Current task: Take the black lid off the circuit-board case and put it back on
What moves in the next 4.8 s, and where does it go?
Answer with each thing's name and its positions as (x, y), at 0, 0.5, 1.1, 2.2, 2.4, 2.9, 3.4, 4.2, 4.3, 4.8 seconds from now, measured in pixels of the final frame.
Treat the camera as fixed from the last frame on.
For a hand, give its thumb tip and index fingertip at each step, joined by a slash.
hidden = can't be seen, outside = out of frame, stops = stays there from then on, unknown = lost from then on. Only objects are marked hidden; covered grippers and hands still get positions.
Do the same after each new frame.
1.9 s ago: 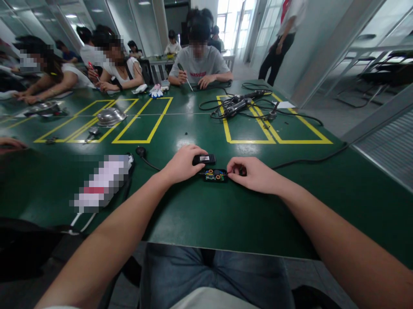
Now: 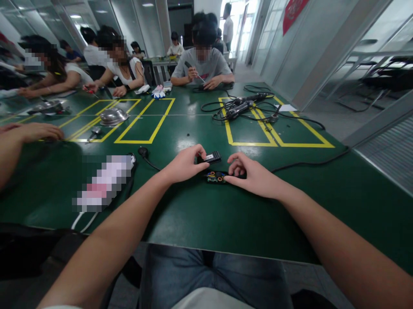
black case lid with white label: (210, 158) (209, 161) (209, 161) (208, 162) (213, 163) (217, 174) (217, 174) (217, 174) (218, 170) (208, 161)
left hand: (207, 166)/(206, 160) (207, 172)/(204, 173) (203, 174)/(203, 175) (204, 165)/(210, 159) (209, 168)/(214, 159) (214, 180)/(219, 171) (214, 181)/(220, 172) (214, 180)/(220, 171) (214, 176)/(217, 166) (205, 166)/(204, 165)
right hand: (224, 179)/(226, 167) (226, 178)/(228, 178) (227, 176)/(228, 176) (229, 174)/(226, 168) (235, 175)/(225, 160) (226, 181)/(220, 172) (224, 182)/(222, 175) (223, 182)/(221, 173) (223, 181)/(222, 169) (228, 177)/(230, 178)

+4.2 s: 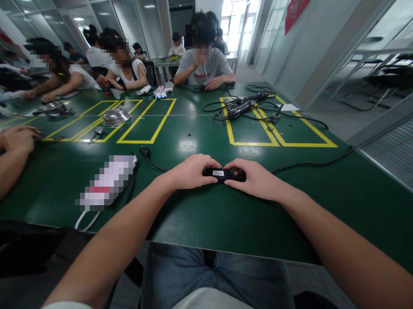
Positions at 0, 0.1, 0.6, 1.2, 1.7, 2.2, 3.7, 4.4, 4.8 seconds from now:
black case lid with white label: (218, 173) (219, 170) (209, 161) (210, 161) (210, 161) (210, 159) (215, 162) (211, 163) (211, 163)
left hand: (215, 180)/(221, 171) (215, 176)/(218, 165) (206, 166)/(206, 165) (205, 176)/(206, 177) (204, 175)/(205, 178) (207, 165)/(211, 154) (212, 170)/(214, 160) (207, 179)/(205, 179) (202, 175)/(205, 175)
right hand: (225, 182)/(223, 173) (224, 180)/(223, 169) (229, 177)/(231, 178) (230, 177)/(231, 179) (231, 177)/(232, 181) (232, 179)/(230, 171) (225, 181)/(227, 163) (229, 179)/(231, 180) (230, 177)/(232, 177)

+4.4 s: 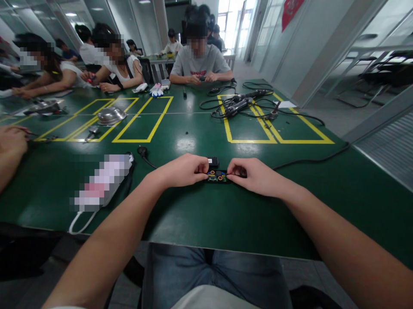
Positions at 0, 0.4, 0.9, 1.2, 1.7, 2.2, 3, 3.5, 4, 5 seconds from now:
black case lid with white label: (210, 161) (210, 161) (210, 161) (210, 161) (210, 161) (210, 161) (216, 169) (216, 174) (216, 174) (209, 161)
left hand: (205, 178)/(203, 178) (200, 174)/(203, 174) (198, 175)/(200, 175) (198, 175)/(200, 175) (198, 176)/(200, 177) (198, 176)/(199, 179) (211, 175)/(217, 164) (212, 181)/(218, 172) (212, 181)/(219, 172) (204, 178)/(202, 178)
right hand: (227, 177)/(230, 178) (228, 176)/(230, 176) (230, 175)/(230, 177) (230, 174)/(230, 177) (229, 175)/(229, 178) (229, 176)/(229, 179) (237, 178)/(222, 160) (223, 182)/(221, 174) (224, 183)/(221, 174) (226, 177)/(228, 178)

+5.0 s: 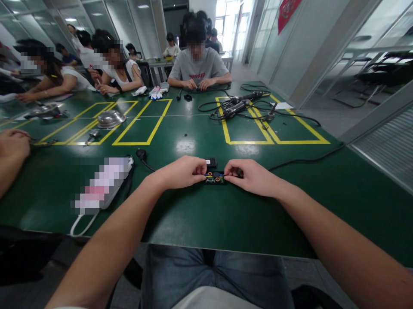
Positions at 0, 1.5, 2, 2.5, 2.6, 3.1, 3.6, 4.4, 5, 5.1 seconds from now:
black case lid with white label: (207, 162) (207, 161) (214, 175) (214, 175) (214, 174) (205, 163) (207, 162) (207, 162) (206, 162) (211, 163)
left hand: (202, 179)/(201, 179) (203, 169)/(208, 158) (210, 182)/(218, 172) (211, 183)/(218, 174) (210, 182)/(217, 173) (202, 168)/(202, 165) (202, 179)/(201, 180) (199, 178)/(200, 180) (203, 168)/(208, 158) (207, 172)/(213, 159)
right hand: (224, 178)/(226, 179) (234, 176)/(226, 166) (223, 183)/(221, 174) (221, 183)/(221, 175) (221, 183)/(221, 175) (223, 182)/(227, 176) (225, 180)/(227, 180) (226, 178)/(227, 181) (231, 180)/(225, 169) (235, 181)/(224, 164)

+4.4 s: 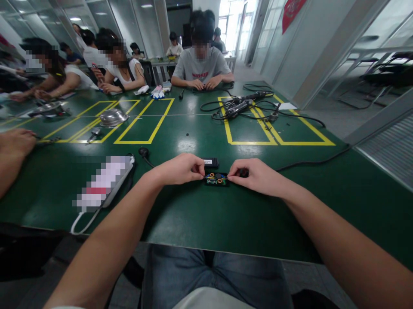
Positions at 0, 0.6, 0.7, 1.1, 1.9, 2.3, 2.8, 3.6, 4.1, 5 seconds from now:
black case lid with white label: (208, 162) (207, 162) (213, 164) (215, 176) (218, 176) (217, 176) (208, 164) (210, 164) (210, 164) (217, 175)
left hand: (200, 179)/(201, 180) (204, 168)/(210, 158) (209, 172)/(215, 160) (211, 184)/(218, 174) (215, 185)/(221, 174) (214, 185)/(220, 173) (204, 170)/(204, 165) (204, 177)/(204, 179) (204, 176)/(204, 179) (212, 183)/(220, 174)
right hand: (228, 179)/(229, 182) (233, 181)/(227, 170) (237, 182)/(226, 164) (227, 186)/(223, 176) (227, 186)/(225, 178) (226, 186)/(224, 175) (227, 181)/(230, 178) (227, 178)/(230, 180) (228, 179)/(231, 182) (236, 181)/(226, 170)

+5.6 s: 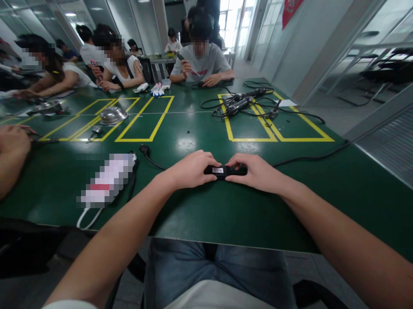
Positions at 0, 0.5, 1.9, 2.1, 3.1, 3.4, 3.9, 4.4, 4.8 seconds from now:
black case lid with white label: (218, 171) (212, 158) (208, 158) (208, 158) (218, 170) (218, 171) (218, 170) (209, 161) (209, 161)
left hand: (216, 178)/(221, 169) (210, 166)/(214, 158) (201, 172)/(201, 174) (199, 172)/(201, 175) (217, 177)/(224, 169) (218, 177)/(224, 169) (218, 177)/(225, 167) (207, 163)/(209, 161) (206, 175)/(204, 176)
right hand: (225, 179)/(227, 172) (225, 176)/(226, 163) (230, 172)/(231, 175) (230, 172)/(231, 175) (234, 178)/(224, 167) (225, 179)/(224, 171) (224, 179)/(224, 171) (227, 175)/(231, 172) (228, 175)/(230, 175)

